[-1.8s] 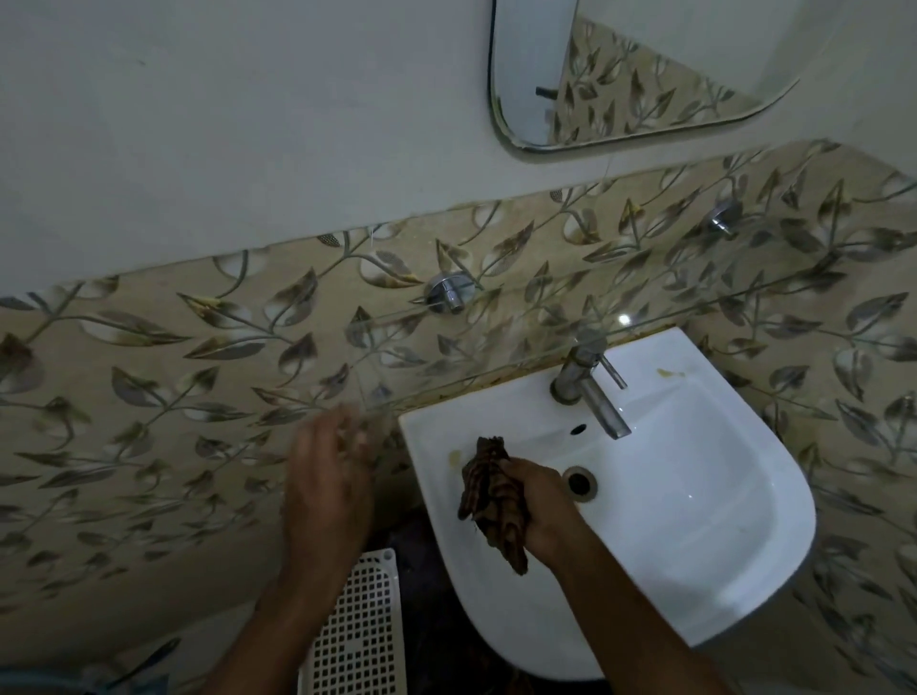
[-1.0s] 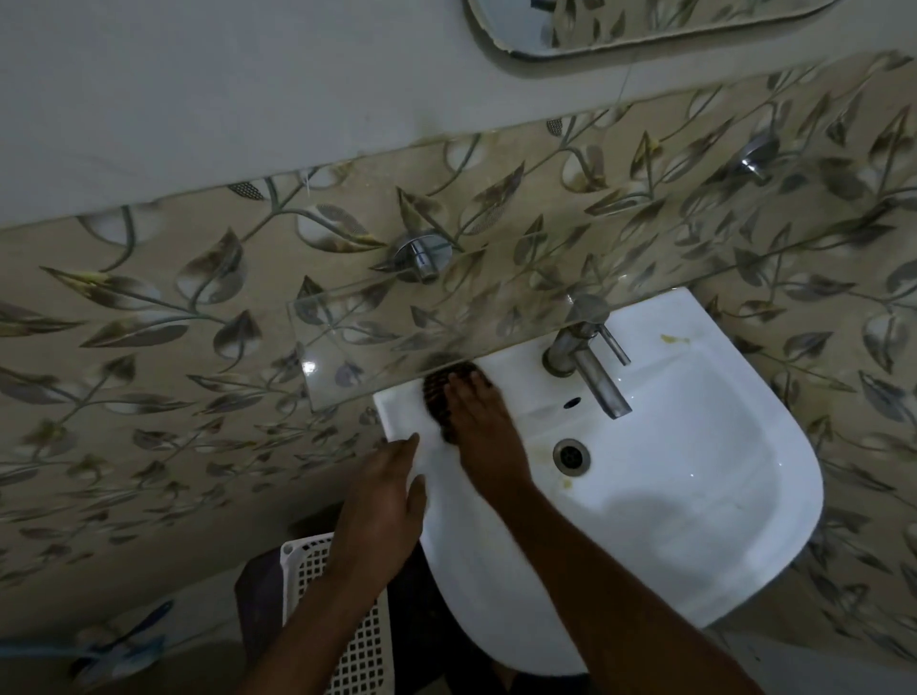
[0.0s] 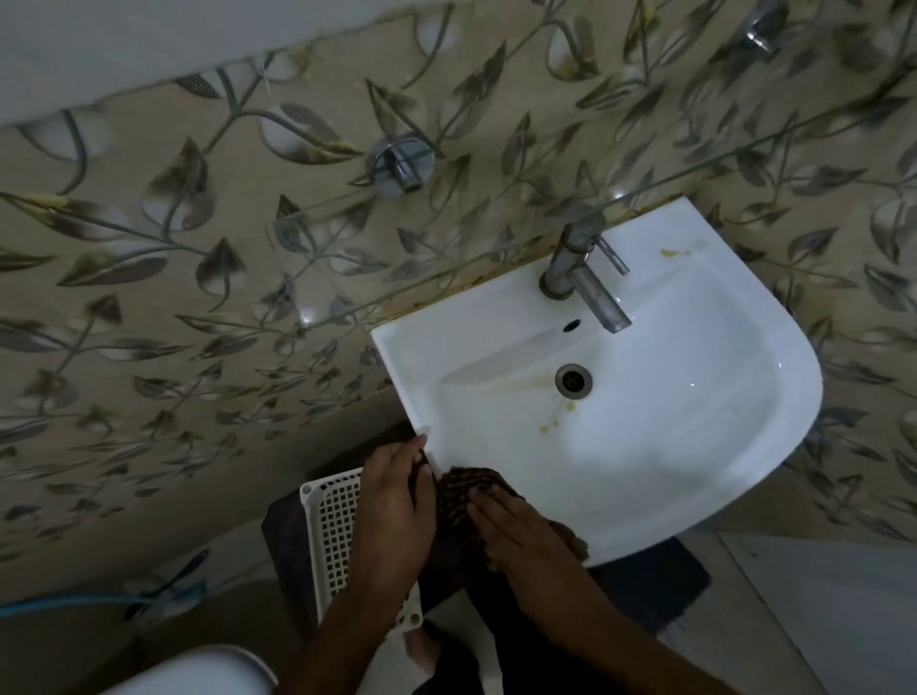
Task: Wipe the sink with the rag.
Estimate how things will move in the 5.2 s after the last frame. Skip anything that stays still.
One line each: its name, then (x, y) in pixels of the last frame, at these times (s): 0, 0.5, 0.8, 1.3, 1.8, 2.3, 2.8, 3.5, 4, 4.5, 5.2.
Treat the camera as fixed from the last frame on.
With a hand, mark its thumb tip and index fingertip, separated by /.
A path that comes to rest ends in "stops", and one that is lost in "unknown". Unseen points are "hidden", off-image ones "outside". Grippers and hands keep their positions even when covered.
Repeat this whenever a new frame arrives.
dark checkered rag: (470, 502) (457, 416) (616, 493) (658, 479) (739, 285) (649, 220) (665, 220) (685, 250) (496, 389) (526, 349) (599, 373)
left hand: (423, 465)/(428, 434) (464, 472)/(455, 437) (581, 493)/(568, 451) (626, 493)/(623, 465) (664, 458)/(661, 425) (617, 445)/(613, 410) (577, 427)/(565, 403) (549, 432)/(543, 413) (494, 417)/(495, 398) (464, 418)/(463, 393) (536, 446)/(541, 429)
right hand: (497, 551)/(471, 502) (450, 482)/(458, 432) (627, 525)/(621, 482) (663, 512)/(659, 473) (746, 339)/(765, 286) (661, 253)/(657, 225) (672, 250)/(678, 223) (676, 299)/(702, 266) (496, 383)/(483, 388) (512, 340)/(523, 333) (603, 423)/(593, 398)

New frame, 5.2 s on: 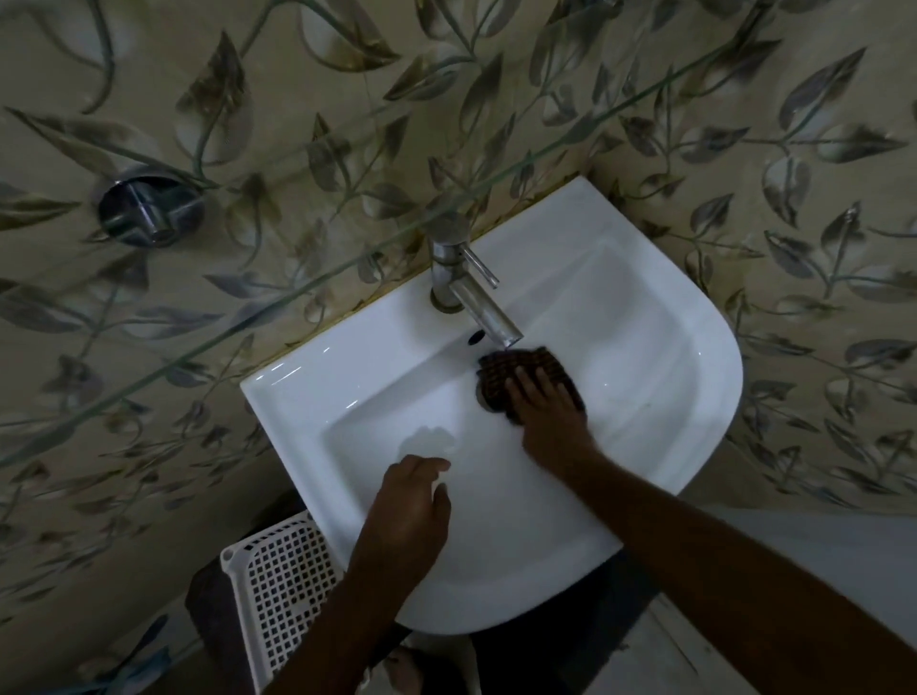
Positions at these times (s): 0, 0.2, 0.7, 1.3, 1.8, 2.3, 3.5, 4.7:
dark checkered rag: (521, 380) (578, 323) (404, 436) (615, 333) (597, 440) (553, 457) (338, 461) (312, 487)
left hand: (441, 488)/(448, 465) (467, 474)/(467, 443) (437, 457)/(448, 440) (509, 492)/(508, 459) (533, 498)/(532, 464) (485, 495)/(484, 462) (349, 502)/(362, 485) (287, 563)/(293, 535)
right hand: (530, 435)/(521, 406) (572, 370)/(565, 320) (388, 488)/(410, 462) (620, 377)/(612, 355) (616, 466)/(600, 453) (550, 486)/(561, 467) (357, 503)/(337, 462) (317, 557)/(310, 496)

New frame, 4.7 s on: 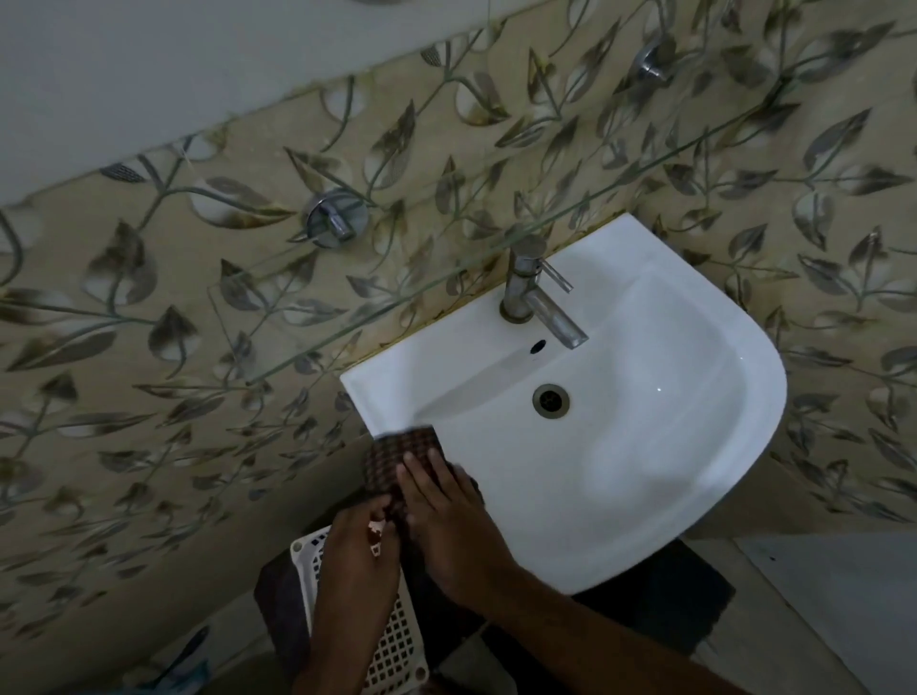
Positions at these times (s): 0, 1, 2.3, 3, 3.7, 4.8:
dark checkered rag: (405, 461) (384, 424) (746, 359) (597, 250) (519, 349) (433, 508)
left hand: (386, 524)/(390, 501) (374, 484)/(384, 471) (583, 505)/(582, 473) (504, 472)/(490, 445) (448, 488)/(443, 465) (423, 560)/(402, 517)
right hand: (412, 521)/(403, 471) (387, 473)/(378, 426) (756, 388)/(781, 356) (597, 264)/(592, 247) (519, 393)/(514, 351) (464, 535)/(435, 494)

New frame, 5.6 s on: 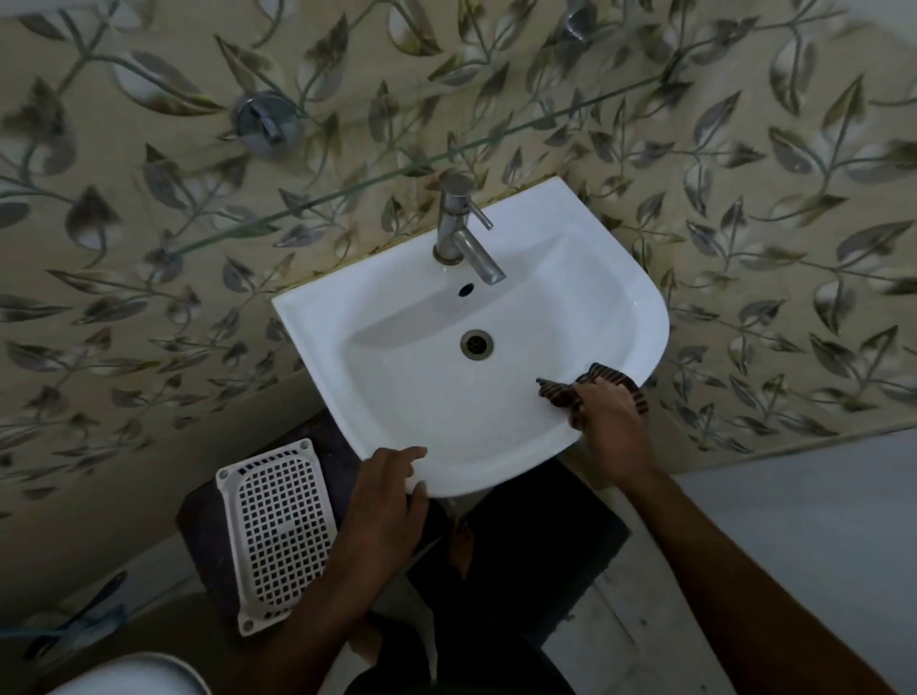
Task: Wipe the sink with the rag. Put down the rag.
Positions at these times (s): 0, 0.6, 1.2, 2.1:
dark checkered rag: (595, 391) (385, 428) (352, 404) (219, 486)
left hand: (421, 486)/(426, 451) (335, 509)/(348, 487) (300, 519)/(312, 495) (199, 561)/(209, 533)
right hand: (573, 413)/(564, 400) (411, 435)/(395, 443) (365, 428)/(367, 399) (246, 489)/(240, 467)

